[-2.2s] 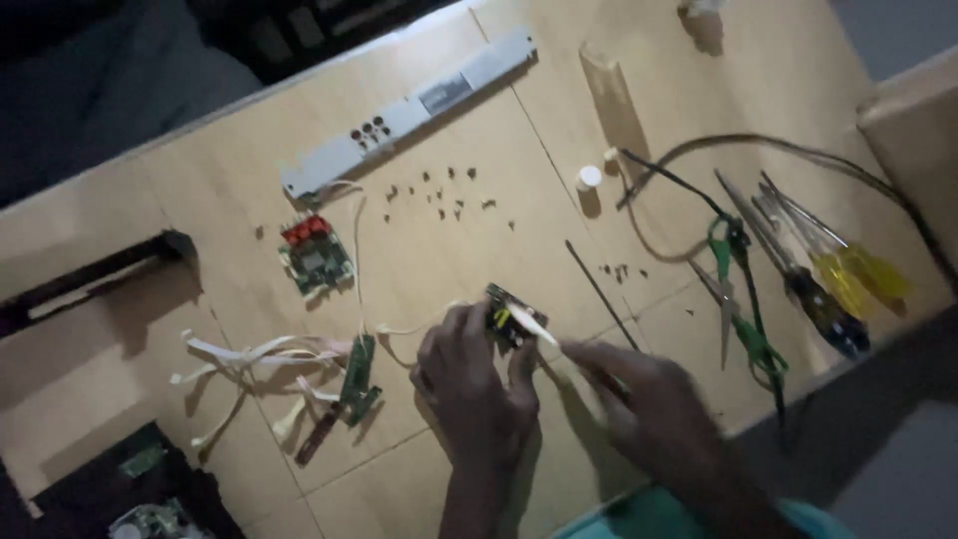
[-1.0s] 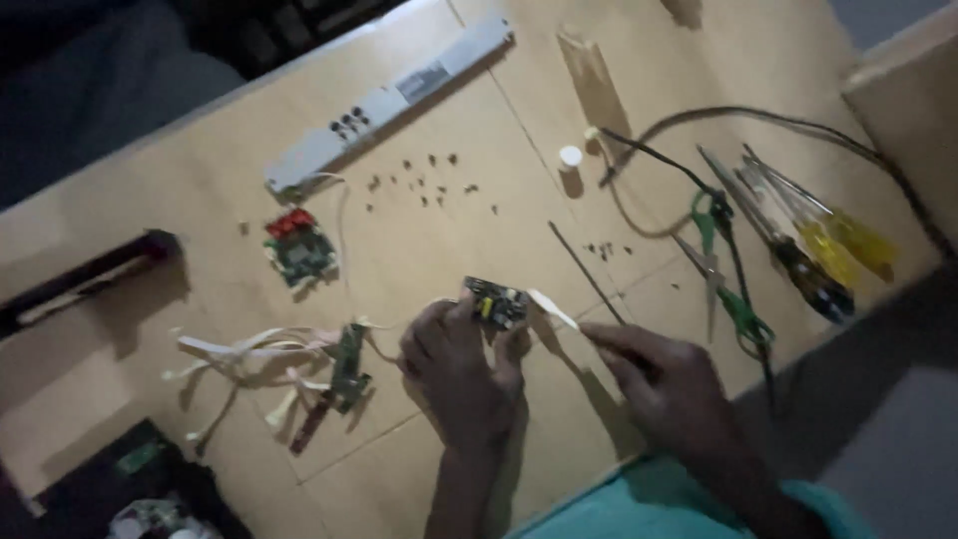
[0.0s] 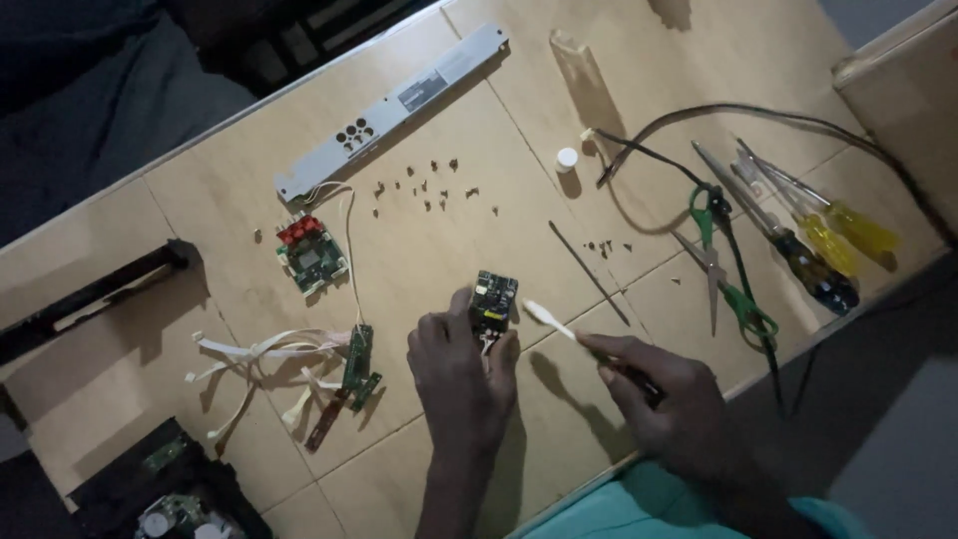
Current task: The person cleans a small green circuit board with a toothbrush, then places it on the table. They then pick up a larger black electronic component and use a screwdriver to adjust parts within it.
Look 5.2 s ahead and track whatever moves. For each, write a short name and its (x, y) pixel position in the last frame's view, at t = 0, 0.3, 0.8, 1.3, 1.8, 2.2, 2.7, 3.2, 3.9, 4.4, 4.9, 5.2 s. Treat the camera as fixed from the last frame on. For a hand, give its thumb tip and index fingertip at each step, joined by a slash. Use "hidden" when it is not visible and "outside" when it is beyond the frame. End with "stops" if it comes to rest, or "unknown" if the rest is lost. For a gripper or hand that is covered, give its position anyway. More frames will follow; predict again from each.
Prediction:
green and white toothbrush: (584, 343) (543, 317) (536, 306) (557, 312) (557, 315) (635, 308) (571, 293) (644, 300) (619, 341) (572, 334) (576, 334) (567, 342)
small circuit board with yellow transformer: (493, 302) (492, 310) (493, 302) (497, 304) (494, 304) (494, 299) (488, 300) (475, 292) (479, 295) (392, 303) (216, 255) (377, 207)
left hand: (509, 334)/(467, 292) (514, 345)/(477, 286) (504, 338)/(480, 279) (507, 337)/(484, 278) (502, 335)/(478, 279) (530, 317)/(446, 290) (505, 308)/(474, 294) (524, 301)/(444, 290) (486, 305)/(476, 271) (401, 326)/(419, 321) (212, 267)/(195, 221) (377, 215)/(355, 155)
right hand: (609, 373)/(581, 334) (573, 335)/(536, 311) (548, 330)/(526, 300) (574, 314)/(564, 301) (559, 323)/(560, 319) (651, 322)/(650, 323) (579, 297)/(573, 291) (664, 304)/(659, 308) (642, 356)/(625, 347) (588, 344)/(577, 338) (588, 346)/(578, 345) (588, 352)/(578, 347)

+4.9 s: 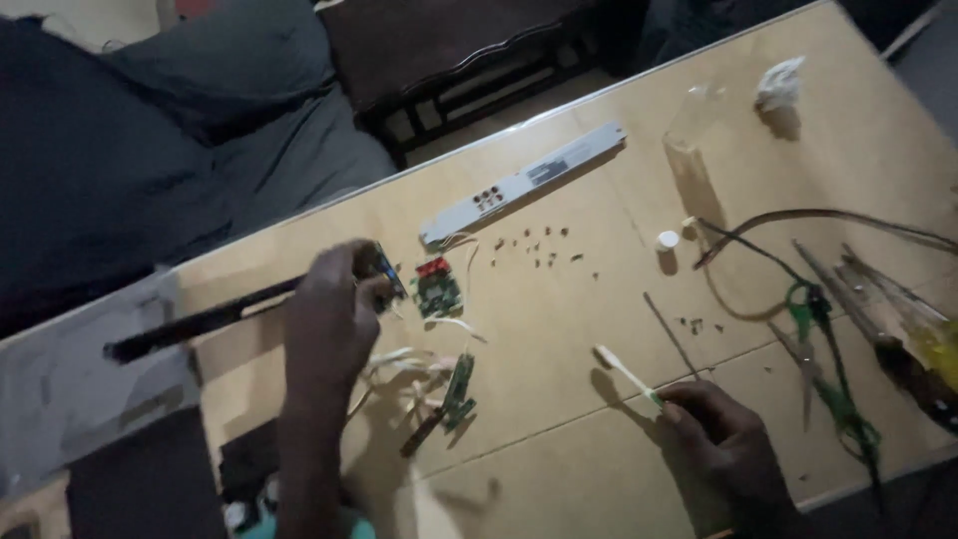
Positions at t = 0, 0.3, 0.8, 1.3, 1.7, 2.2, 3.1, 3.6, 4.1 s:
small circuit board with yellow transformer: (380, 277) (503, 258) (624, 171) (636, 181) stops
green circuit board with red sockets: (437, 289) (437, 289) (437, 289) (437, 289) (437, 289) (434, 290) (595, 203) stops
left hand: (377, 285)/(374, 250) (503, 264)/(496, 217) (622, 181)/(619, 144) (648, 185)/(631, 147) (452, 215)/(454, 186) (421, 281)/(425, 257) (600, 201)/(591, 179) (395, 323)/(385, 311) (441, 392)/(424, 394)

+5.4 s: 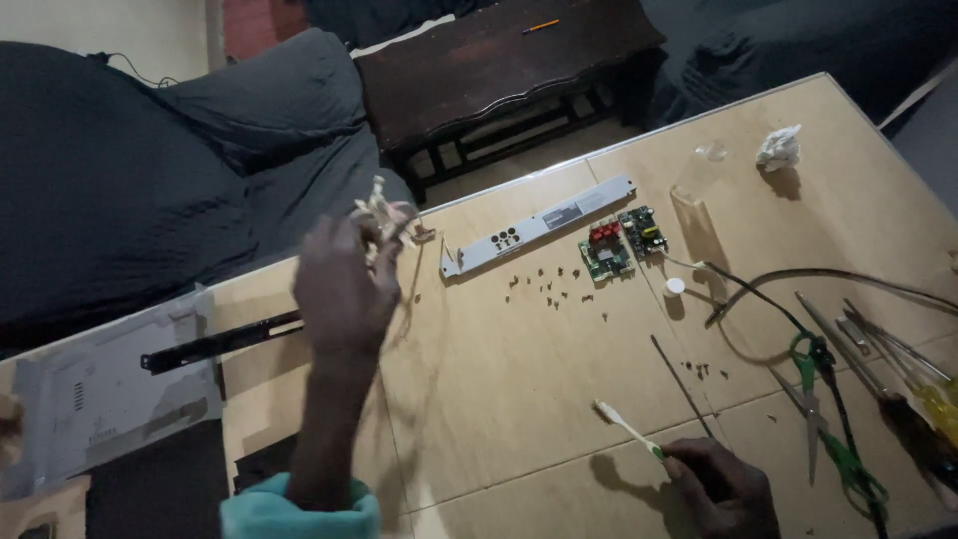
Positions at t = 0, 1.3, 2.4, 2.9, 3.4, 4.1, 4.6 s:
green and white toothbrush: (654, 448) (655, 451) (668, 436) (692, 441) (711, 445) (677, 448) (648, 421)
bundle of ribbon cables with narrow boards: (383, 228) (425, 293) stops
black disc drive mechanism: (266, 461) (298, 517) (437, 499) (577, 434) (583, 431) stops
left hand: (393, 249)/(375, 236) (294, 525)/outside (427, 507)/(377, 522) (564, 449)/(514, 438) (577, 457)/(536, 392) (575, 423)/(559, 384) (572, 421)/(560, 383)
right hand: (670, 460)/(662, 453) (673, 466)/(668, 456) (681, 452)/(675, 439) (708, 464)/(700, 450) (728, 466)/(719, 449) (694, 469)/(683, 444) (664, 441)/(649, 414)

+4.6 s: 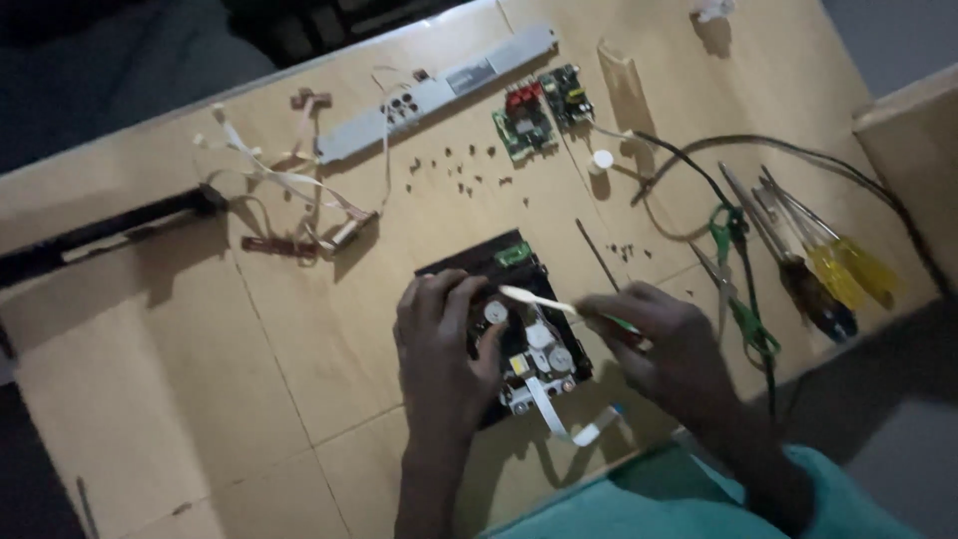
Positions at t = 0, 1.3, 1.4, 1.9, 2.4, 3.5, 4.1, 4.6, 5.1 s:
green and white toothbrush: (578, 311) (597, 345) stops
yellow-handled screwdriver: (814, 250) (814, 250) (814, 250) (801, 253) hidden (702, 217) (605, 220) (603, 219) (584, 209)
left hand: (497, 323)/(481, 281) (443, 365)/(408, 324) (437, 359)/(401, 322) (434, 362)/(402, 328) (477, 379)/(464, 333) (467, 300)/(454, 260) (502, 283)/(485, 245) stops
right hand: (595, 331)/(580, 305) (839, 317)/(835, 301) (834, 318)/(836, 299) (851, 294)/(859, 277) unknown

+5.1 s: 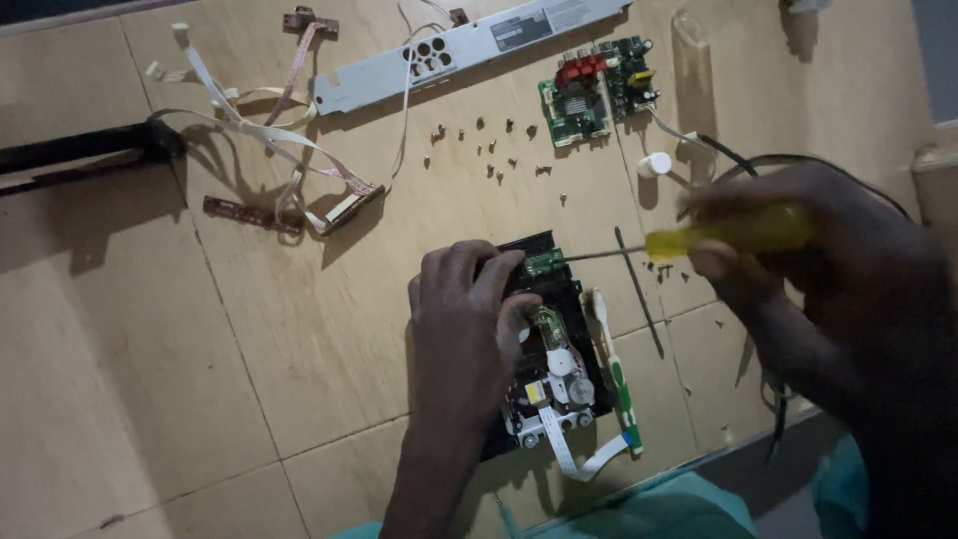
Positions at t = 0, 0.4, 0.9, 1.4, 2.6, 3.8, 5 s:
black disc drive mechanism: (527, 343) (528, 345) (529, 344) (528, 344) (549, 386) (549, 386) (493, 330)
yellow-handled screwdriver: (671, 244) (658, 232) (613, 236) (631, 222) (632, 229) hidden (629, 369)
left hand: (533, 301)/(518, 254) (531, 302)/(520, 257) (529, 299)/(520, 255) (538, 294)/(537, 244) (641, 267)/(615, 233) (471, 442)/(428, 431) (468, 404)/(424, 361)
right hand: (705, 255)/(703, 195) (705, 246)/(690, 200) (671, 233)/(626, 236) (658, 205)/(681, 153) (677, 221)/(664, 177) (776, 373)/(743, 356) (586, 364)/(586, 353)

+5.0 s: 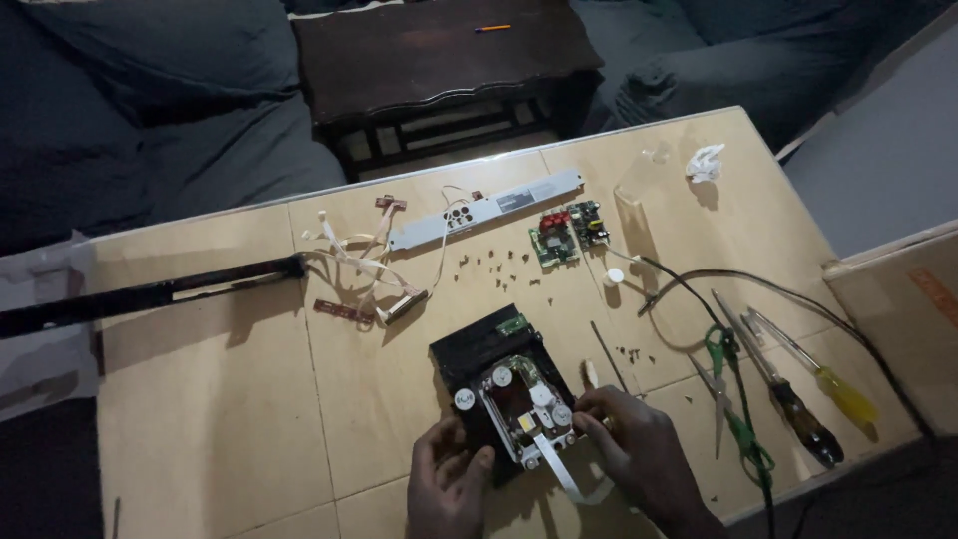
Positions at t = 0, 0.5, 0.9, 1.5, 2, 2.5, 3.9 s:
yellow-handled screwdriver: (608, 419) (607, 418) (606, 420) (604, 420) (603, 421) (603, 423) (661, 375)
left hand: (486, 448)/(454, 421) (490, 441)/(458, 418) (483, 430)/(452, 416) stops
right hand: (575, 417)/(576, 411) (570, 418)/(571, 410) (569, 417)/(570, 411) (569, 417)/(571, 411) (568, 418)/(570, 411) (568, 420)/(569, 410) (651, 389)/(657, 370)

